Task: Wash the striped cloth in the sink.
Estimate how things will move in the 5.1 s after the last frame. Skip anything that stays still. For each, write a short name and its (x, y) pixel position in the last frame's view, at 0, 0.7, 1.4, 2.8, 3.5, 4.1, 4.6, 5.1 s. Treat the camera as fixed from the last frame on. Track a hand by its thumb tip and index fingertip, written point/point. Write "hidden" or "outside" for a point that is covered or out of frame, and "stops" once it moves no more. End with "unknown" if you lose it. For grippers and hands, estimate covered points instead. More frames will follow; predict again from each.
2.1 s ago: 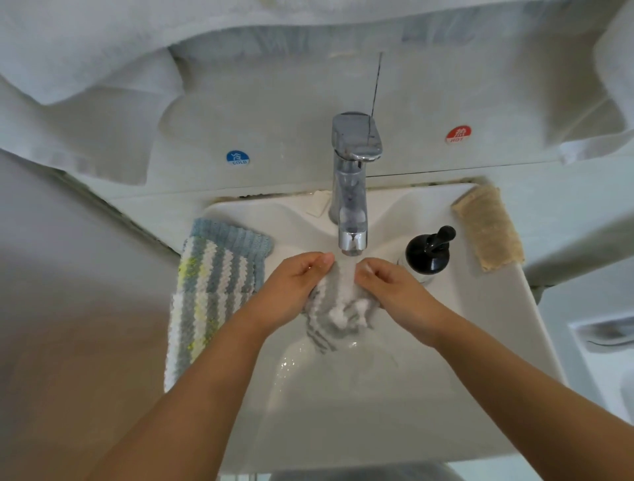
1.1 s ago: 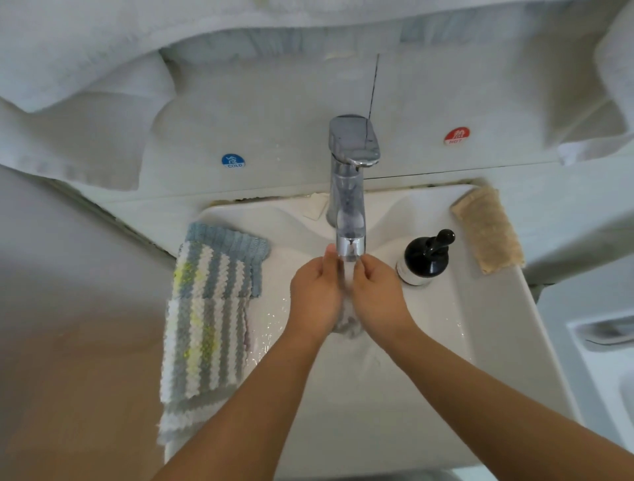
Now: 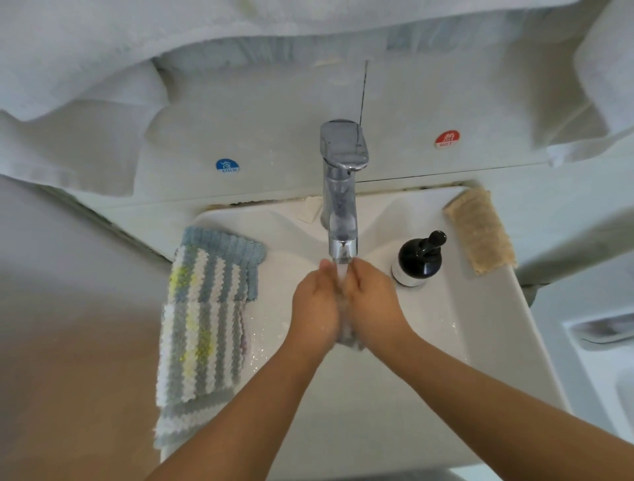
grey and white striped cloth: (346, 319) (337, 309) (320, 309) (336, 323) (316, 325) (305, 336) (297, 327) (294, 331)
chrome faucet lever: (345, 145) (345, 145) (343, 152) (345, 159) stops
left hand: (324, 261)/(347, 291) (308, 266)/(325, 282) (305, 264)/(321, 272) (306, 309)/(304, 298) (300, 320)/(318, 299) (288, 295)/(308, 299) (294, 307)/(307, 286) (267, 291)/(291, 294)
right hand: (339, 259)/(341, 289) (375, 280)/(373, 301) (348, 158)/(347, 199) (319, 282)/(325, 300) (322, 303)/(316, 297) (311, 324)/(310, 300) (325, 324)/(300, 301) (306, 312)/(317, 306)

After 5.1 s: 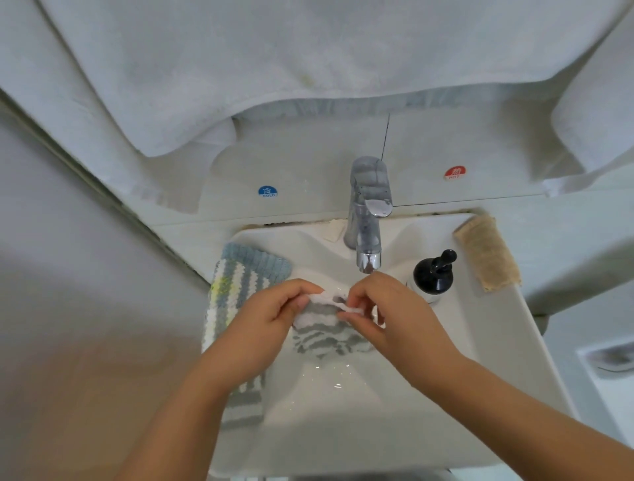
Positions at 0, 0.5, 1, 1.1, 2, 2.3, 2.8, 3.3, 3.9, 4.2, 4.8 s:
grey and white striped cloth: (329, 327) (325, 325) (334, 323) (335, 333) (373, 321) (382, 323) (404, 344) (401, 331) (350, 354) (341, 339) (348, 337)
left hand: (306, 294)/(328, 295) (289, 281)/(310, 290) (314, 275)/(337, 266) (319, 275)/(339, 268) (334, 348)/(332, 345) (324, 348)/(316, 350) (353, 357)/(362, 312) (319, 331)/(322, 341) (342, 313)/(346, 333) (338, 316)/(341, 325) (322, 315)/(330, 323)
right hand: (339, 313)/(349, 307) (359, 307)/(372, 294) (330, 315)/(331, 271) (317, 307)/(337, 295) (368, 278)/(368, 289) (400, 281)/(390, 280) (413, 307)/(404, 312) (451, 283)/(437, 291) (348, 329)/(350, 338) (373, 339)/(354, 332) (367, 311)/(351, 310)

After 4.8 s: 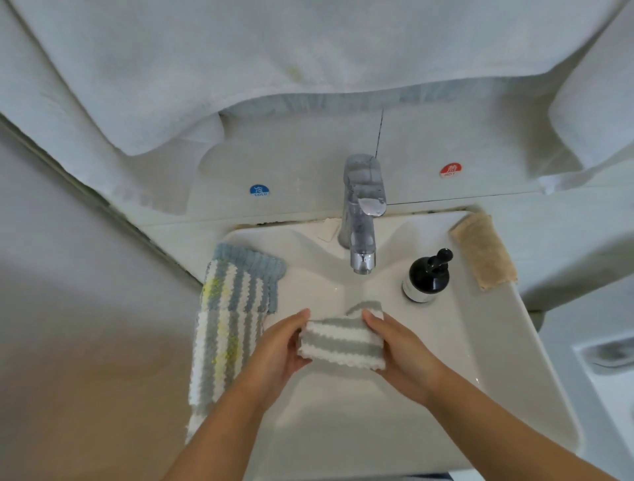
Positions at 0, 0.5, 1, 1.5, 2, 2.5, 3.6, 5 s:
grey and white striped cloth: (343, 339) (350, 324) (352, 326) (354, 325) (354, 326) (359, 330) (355, 329) (355, 346)
left hand: (316, 317)/(325, 325) (336, 334)/(330, 302) (346, 341)/(331, 327) (382, 320)/(373, 330) (342, 324)/(338, 316) (350, 336)/(344, 320) (348, 333)/(337, 338) (340, 340)/(334, 331)
right hand: (362, 312)/(345, 311) (367, 314)/(371, 278) (365, 318)/(366, 312) (357, 340)/(358, 293) (357, 337)/(367, 336) (353, 349)/(379, 342) (354, 327)/(367, 328) (348, 333)/(347, 358)

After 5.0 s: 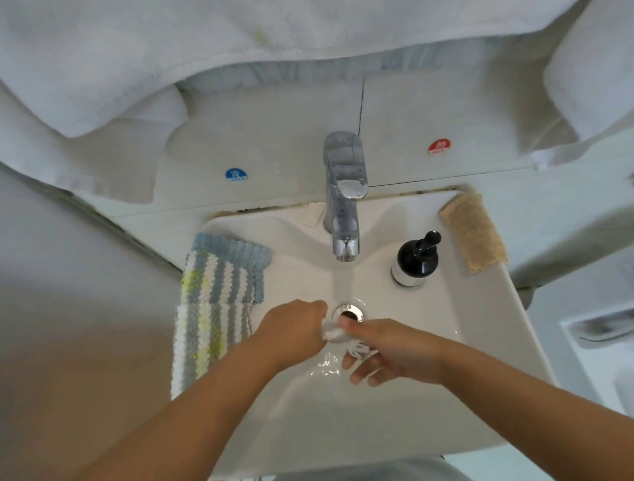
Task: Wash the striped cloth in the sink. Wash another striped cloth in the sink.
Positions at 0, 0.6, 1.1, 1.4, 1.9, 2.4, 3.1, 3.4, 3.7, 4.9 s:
grey and white striped cloth: (342, 335) (339, 325) (354, 310) (366, 333) (483, 337) (519, 301) (510, 299) (492, 305) stops
grey and white striped cloth with yellow stain: (208, 342) (208, 342) (208, 342) (208, 342) (208, 342) (208, 342) (208, 342) (208, 342) (208, 342) (173, 330)
left hand: (327, 329)/(320, 320) (322, 320)/(324, 325) (374, 335)/(345, 311) (358, 310)/(366, 304) (444, 290)/(434, 313) (471, 288)/(477, 290) (482, 306)/(489, 293) (374, 315)/(389, 309) (211, 323)/(220, 314) (80, 350)/(160, 310)
right hand: (334, 323)/(333, 348) (370, 324)/(368, 300) (371, 309)/(359, 305) (396, 312)/(372, 307) (498, 303)/(495, 316) (534, 270)/(526, 276) (498, 291)/(508, 282) (425, 327)/(422, 330) (250, 308)/(242, 307) (186, 279)/(161, 296)

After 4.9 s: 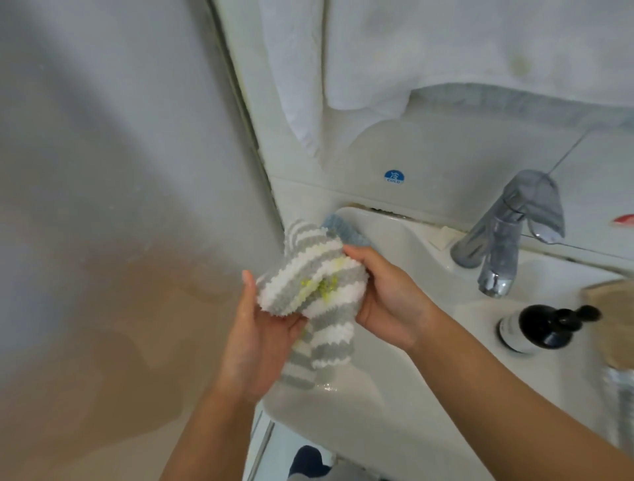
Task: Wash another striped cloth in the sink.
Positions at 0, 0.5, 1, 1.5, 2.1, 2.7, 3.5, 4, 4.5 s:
grey and white striped cloth with yellow stain: (319, 288) (404, 335) (449, 345) (458, 337) (470, 363) (444, 334) (476, 364) (460, 349) (497, 364)
chrome faucet lever: (538, 205) (538, 205) (538, 205) (534, 196) (527, 197) (527, 197) (527, 197) (528, 208) (534, 209)
left hand: (252, 271)/(303, 266) (390, 328)/(371, 276) (442, 364)/(455, 295) (454, 352)/(465, 285) (460, 381)/(474, 316) (428, 354)/(435, 278) (463, 387)/(473, 315) (457, 373)/(473, 299) (491, 387)/(500, 312)
right hand: (342, 250)/(315, 255) (438, 330)/(430, 304) (587, 277)/(554, 296) (561, 202)/(536, 226) (505, 332)/(466, 341) (478, 305)/(459, 309) (571, 301)/(550, 338) (552, 221)/(545, 260) (525, 338)/(500, 328)

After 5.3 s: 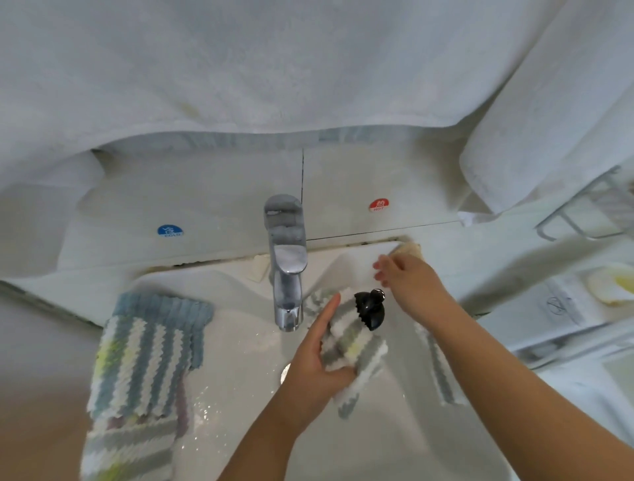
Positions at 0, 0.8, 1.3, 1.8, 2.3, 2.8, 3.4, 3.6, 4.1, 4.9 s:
grey and white striped cloth with yellow stain: (349, 347) (350, 336) (351, 344) (343, 364) (306, 394) (286, 390) (281, 416) (288, 405) (293, 391) (282, 388)
left hand: (356, 375)/(346, 299) (368, 363)/(347, 289) (368, 370)/(342, 296) (355, 398)/(328, 327) (229, 364)/(246, 354) (233, 349)/(249, 367) (259, 345)/(283, 376) (268, 343)/(294, 368) (272, 332)/(292, 366) (254, 324)/(285, 343)
right hand: (383, 255)/(374, 273) (360, 271)/(342, 275) (369, 254)/(358, 256) (360, 349)/(331, 342) (316, 357)/(297, 360) (311, 350)/(310, 370) (273, 362)/(275, 400) (287, 339)/(288, 377) (293, 328)/(292, 364) (281, 345)/(284, 381)

